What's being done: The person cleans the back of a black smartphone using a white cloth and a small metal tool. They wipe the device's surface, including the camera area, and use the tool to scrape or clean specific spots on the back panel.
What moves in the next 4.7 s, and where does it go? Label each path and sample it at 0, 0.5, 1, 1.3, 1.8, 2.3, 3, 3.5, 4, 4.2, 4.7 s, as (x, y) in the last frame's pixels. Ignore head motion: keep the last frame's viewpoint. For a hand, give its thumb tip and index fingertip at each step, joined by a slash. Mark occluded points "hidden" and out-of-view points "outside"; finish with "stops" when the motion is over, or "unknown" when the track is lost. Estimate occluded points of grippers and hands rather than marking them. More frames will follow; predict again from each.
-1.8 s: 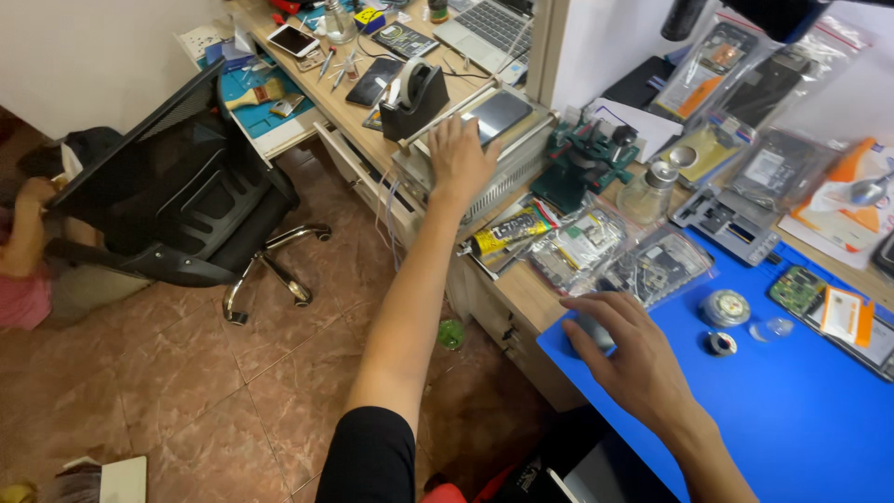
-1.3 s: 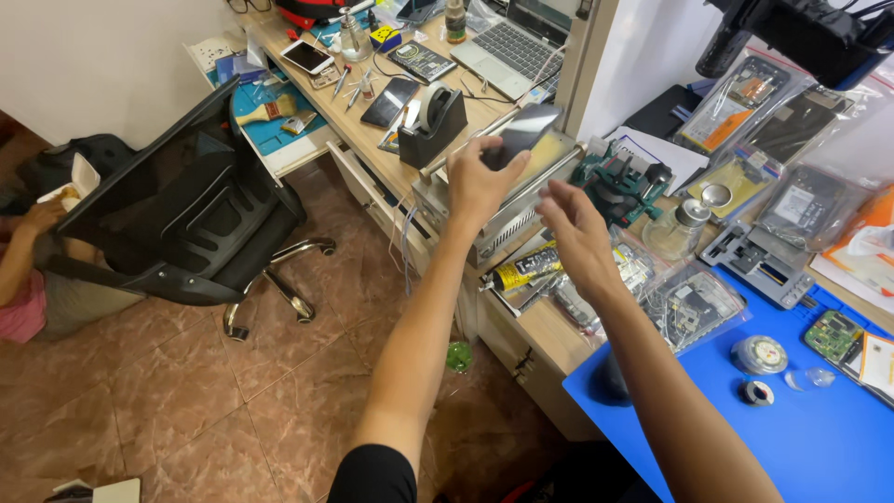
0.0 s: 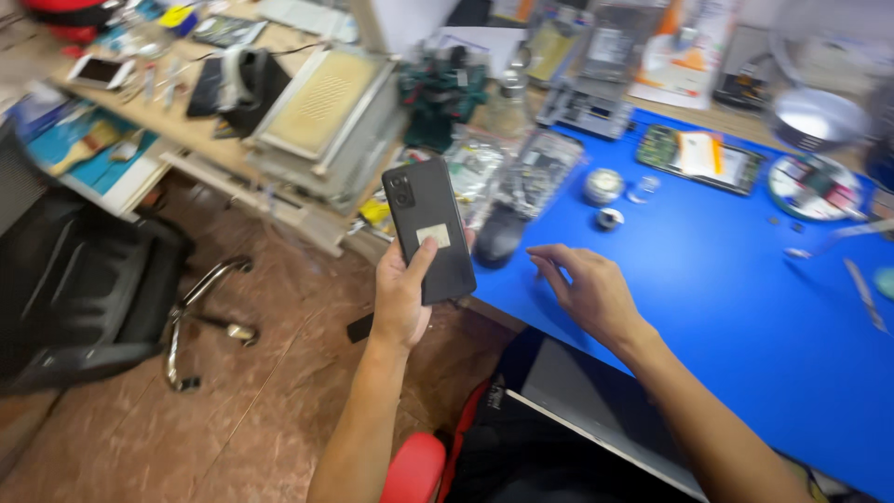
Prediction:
black smartphone: (429, 231) (666, 279) (692, 290) (720, 293) (707, 287) stops
thin metal blade tool: (866, 295) (866, 295) (866, 295) (866, 295) (842, 285) hidden hidden hidden hidden hidden hidden
left hand: (435, 235)/(441, 219) (652, 275)/(655, 262) (686, 286)/(688, 270) (718, 290)/(721, 270) (692, 279)/(704, 273) (690, 280)/(702, 271) (692, 282)/(707, 269) (701, 290)/(708, 275) stops
right hand: (535, 262)/(528, 255) (682, 287)/(690, 267) (755, 316)/(743, 306) (870, 297)/(869, 293) (857, 294)/(853, 294) outside outside outside outside outside outside

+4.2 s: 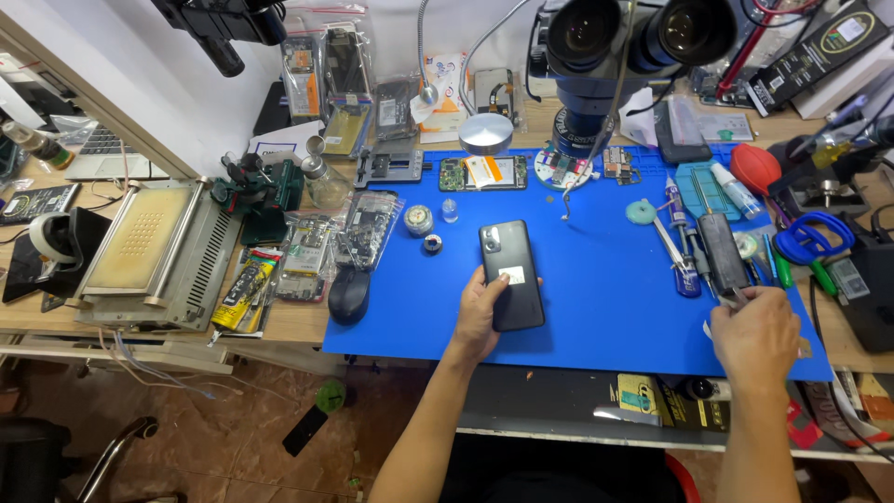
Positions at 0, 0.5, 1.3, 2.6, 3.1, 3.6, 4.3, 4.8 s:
black smartphone: (511, 275) (507, 276) (509, 278) (500, 279) (501, 278) (498, 272) (495, 274) (491, 274)
thin metal blade tool: hidden hidden hidden (541, 276) (535, 283) (537, 275) (612, 267) (618, 277)
flat white rounded strip: hidden (731, 317) (727, 311) (587, 267) stops
left hand: (509, 274)/(513, 258) (511, 279)/(508, 260) (509, 279)/(511, 262) (496, 273)/(501, 262) (496, 277)/(497, 267) (498, 268)/(500, 256) (493, 270)/(495, 260) (501, 270)/(471, 246)
right hand: (725, 309)/(750, 300) (719, 329)/(746, 307) (724, 319)/(746, 320) (544, 269)/(536, 269) (537, 273)/(530, 275) (541, 270)/(536, 269) (616, 261)/(611, 258) (622, 279)/(626, 272)

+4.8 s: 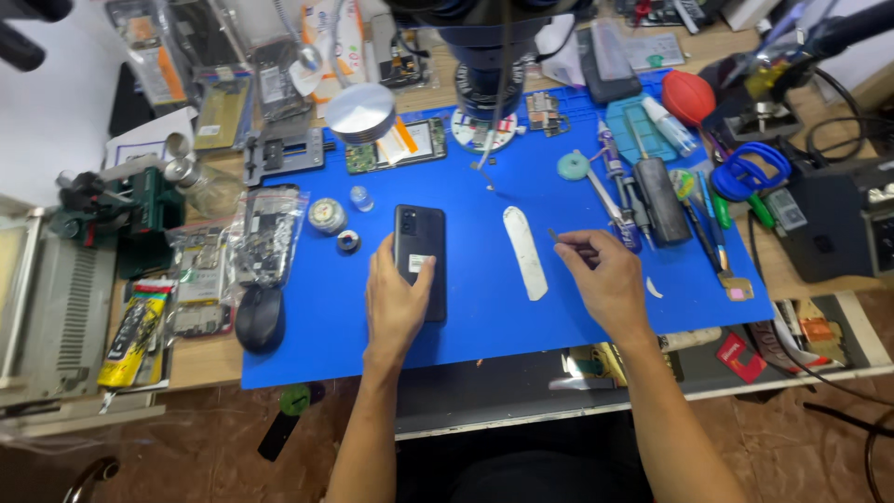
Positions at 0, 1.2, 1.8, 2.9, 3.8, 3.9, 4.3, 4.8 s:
thin metal blade tool: (557, 238) (499, 263) (510, 274) (370, 240) (326, 258) (329, 247) (331, 228) (320, 231)
left hand: (429, 258)/(393, 235) (496, 285)/(501, 279) (505, 296)/(510, 290) (378, 265)/(386, 251) (333, 279)/(337, 265) (332, 265)/(337, 252) (336, 246)/(341, 232) (327, 251)/(332, 237)
right hand: (558, 248)/(562, 239) (609, 247)/(603, 239) (571, 284)/(566, 278) (401, 252)/(394, 232) (345, 95)/(338, 70) (346, 115)/(319, 98) (335, 120)/(324, 93) (320, 127)/(307, 106)

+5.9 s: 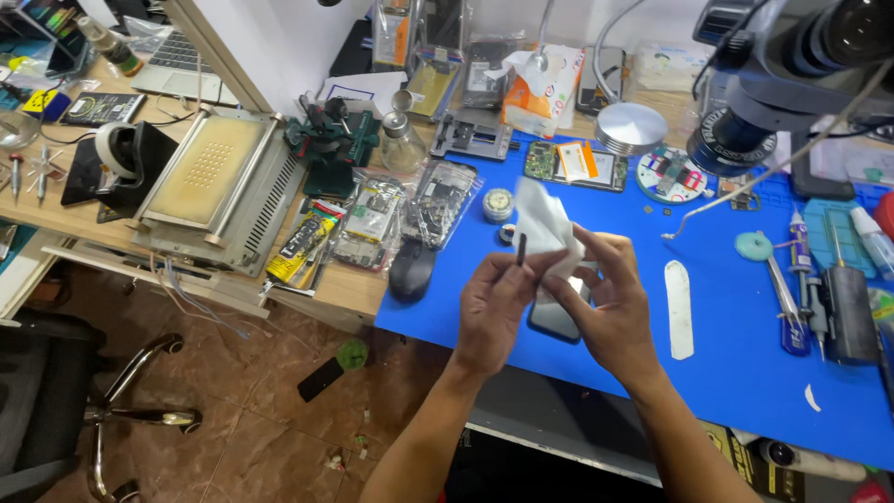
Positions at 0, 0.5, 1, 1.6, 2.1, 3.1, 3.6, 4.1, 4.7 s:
thin metal blade tool: (521, 251) (569, 300) (616, 347) (647, 275) (620, 244) (664, 278) (645, 264) (606, 252) (625, 267)
white cloth wipe: (545, 231) (636, 336) (642, 412) (650, 358) (654, 342) (646, 342) (633, 351) (679, 295) (627, 319)
left hand: (520, 265)/(531, 271) (623, 357)/(625, 361) (630, 346)/(632, 358) (661, 273)/(672, 293) (640, 243)/(663, 242) (682, 293)/(707, 281) (649, 269)/(670, 283) (601, 231)/(620, 235) (623, 265)/(644, 271)
right hand: (545, 279)/(567, 233) (640, 336)/(648, 321) (647, 375)/(632, 384) (652, 338)/(647, 353) (648, 321)/(641, 332) (642, 316)/(635, 312) (641, 307)/(627, 336) (679, 314)/(660, 298) (623, 315)/(613, 331)

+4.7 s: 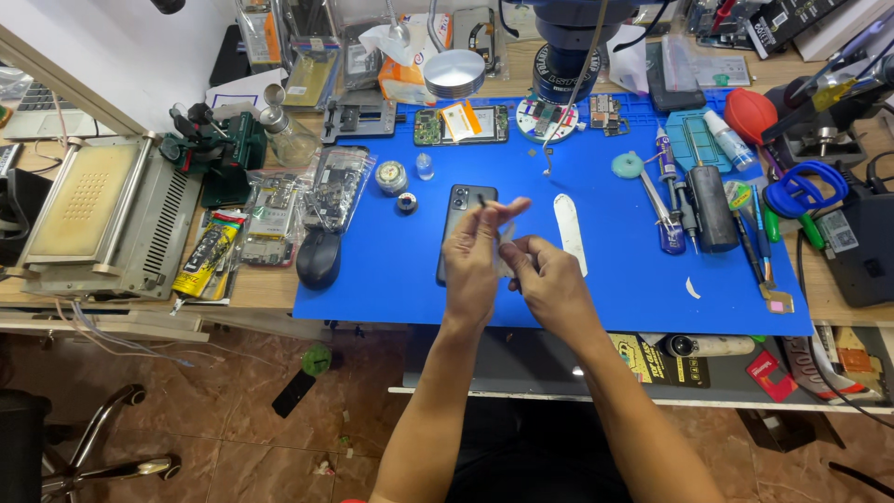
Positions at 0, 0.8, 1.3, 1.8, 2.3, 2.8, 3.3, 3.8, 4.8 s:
black smartphone: (464, 233) (464, 233) (469, 210) (475, 209) (471, 205) (466, 207) (459, 195) (442, 203) (491, 241)
thin metal blade tool: (483, 204) (566, 234) (559, 225) (547, 222) (539, 223) (530, 227) (565, 218) (549, 209) (515, 191)
white cloth wipe: (508, 254) (630, 169) stops
left hand: (481, 203)/(500, 204) (504, 250)/(464, 221) (500, 244)/(449, 214) (485, 221)/(471, 212) (484, 223)/(463, 212) (477, 220)/(458, 212) (464, 211)/(454, 198) (449, 218)/(442, 196) (485, 241)/(500, 220)
right hand: (501, 251)/(501, 268) (581, 220)/(554, 226) (552, 222)/(547, 219) (528, 220)/(525, 217) (526, 222)/(522, 215) (520, 226)/(514, 218) (554, 209)/(541, 199) (553, 220)/(547, 196) (513, 188)/(505, 207)

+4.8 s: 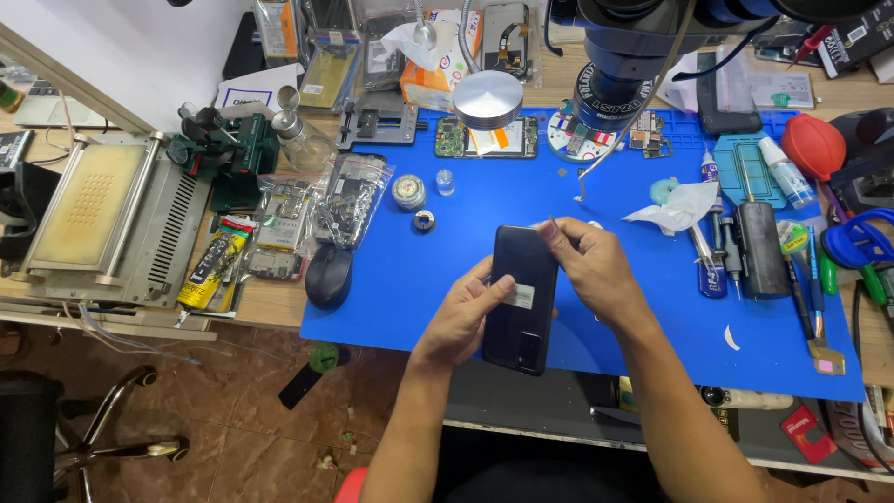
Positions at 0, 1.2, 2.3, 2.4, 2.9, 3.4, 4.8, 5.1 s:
black smartphone: (520, 299) (499, 267) (499, 268) (498, 268) (503, 266) (491, 268) (490, 270) (491, 280)
thin metal blade tool: (545, 225) (544, 244) (535, 235) (538, 236) (544, 246) (530, 238) (527, 239) (531, 254)
left hand: (508, 278)/(526, 254) (498, 255)/(502, 233) (494, 252)/(504, 237) (494, 252)/(503, 235) (504, 260)/(505, 234) (497, 249)/(509, 237) (496, 253)/(506, 249) (495, 258)/(506, 254)
right hand: (543, 222)/(533, 239) (533, 234)/(531, 240) (530, 238)/(527, 232) (533, 238)/(529, 230) (536, 237)/(531, 234) (530, 240)/(523, 236) (529, 244)/(524, 236) (528, 255)/(528, 256)

